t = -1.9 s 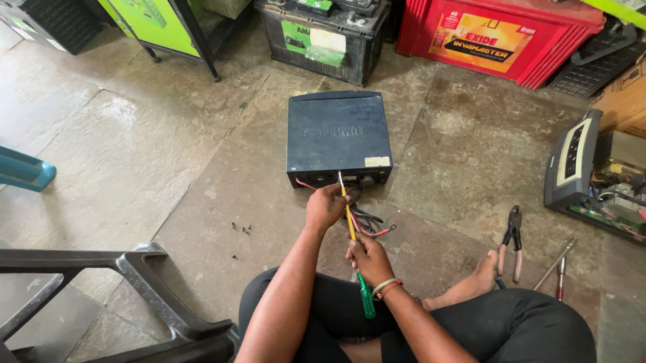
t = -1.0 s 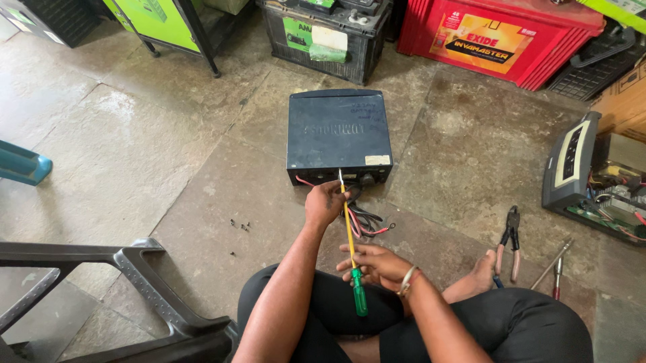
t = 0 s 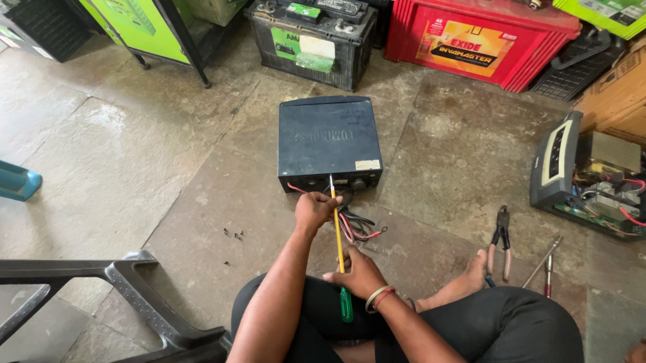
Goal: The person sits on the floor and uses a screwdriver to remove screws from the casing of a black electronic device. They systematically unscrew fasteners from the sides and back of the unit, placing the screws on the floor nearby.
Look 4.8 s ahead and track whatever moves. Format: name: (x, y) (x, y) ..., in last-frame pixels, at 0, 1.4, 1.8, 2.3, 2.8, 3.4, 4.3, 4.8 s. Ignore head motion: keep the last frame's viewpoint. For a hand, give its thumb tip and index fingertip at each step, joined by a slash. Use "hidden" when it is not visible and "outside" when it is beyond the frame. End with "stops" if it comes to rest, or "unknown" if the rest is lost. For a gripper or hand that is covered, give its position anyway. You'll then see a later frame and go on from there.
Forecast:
left hand: (339, 199)/(331, 207) (338, 198)/(337, 208) (334, 198)/(338, 203) (343, 201)/(334, 209) (336, 200)/(342, 204) (344, 200)/(339, 207) (339, 196)/(345, 201) (337, 198)/(344, 200)
right hand: (326, 277)/(340, 263) (340, 276)/(338, 265) (340, 273)/(334, 261) (343, 272)/(335, 256) (341, 273)/(335, 260) (345, 278)/(341, 263) (349, 267)/(343, 264) (348, 263)/(340, 257)

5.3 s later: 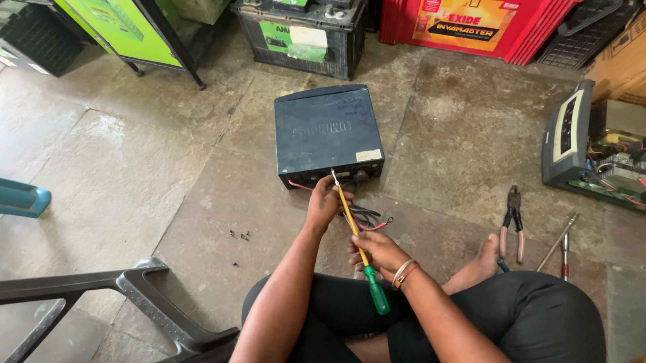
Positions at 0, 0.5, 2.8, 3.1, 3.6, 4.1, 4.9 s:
yellow screwdriver with green handle: (358, 241) (365, 240) (403, 243) stops
small black screw: hidden (330, 170) (240, 257) stops
left hand: (336, 185)/(336, 177) (327, 163)/(332, 168) unknown
right hand: (355, 239)/(352, 242) (358, 245)/(356, 238) (397, 236)/(395, 238) (393, 237)/(392, 239) (396, 235)/(394, 238) (397, 233)/(391, 235) (396, 235)/(398, 234)

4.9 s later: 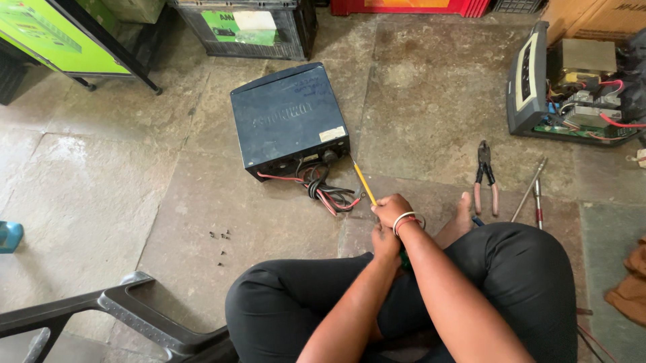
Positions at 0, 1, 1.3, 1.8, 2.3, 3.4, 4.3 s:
yellow screwdriver with green handle: (378, 210) (378, 205) (371, 206) (375, 208) (372, 219) (383, 203) (456, 150)
left hand: (387, 221)/(388, 220) (361, 207)/(366, 206) (361, 199)/(357, 208) (361, 165)/(355, 171) (355, 167)/(360, 168) (301, 172)/(295, 173) (225, 152)/(217, 159)
right hand: (372, 207)/(375, 206) (368, 204)/(380, 199) (366, 196)/(371, 205) (365, 195)/(365, 201) (364, 194)/(361, 198) (377, 174)/(375, 179) (462, 122)/(463, 118)

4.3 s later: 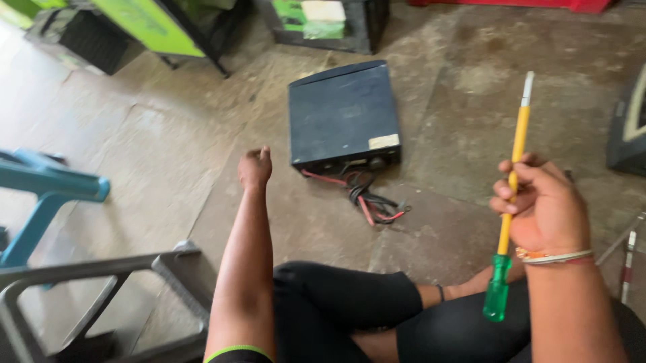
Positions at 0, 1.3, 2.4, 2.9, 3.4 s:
yellow screwdriver with green handle: (511, 198) (522, 143) (435, 198) (412, 222) (414, 228)
black Luminous inverter with cables: (343, 117) (363, 75) (362, 104) stops
left hand: (269, 148)/(261, 153) (464, 72)/(448, 58) (369, 170)/(366, 169) (393, 185)/(393, 182) (394, 181)/(384, 169)
right hand: (525, 167)/(527, 161) (533, 129)/(537, 123) (426, 181)/(422, 178) (408, 214)/(408, 198) (409, 220)/(407, 206)

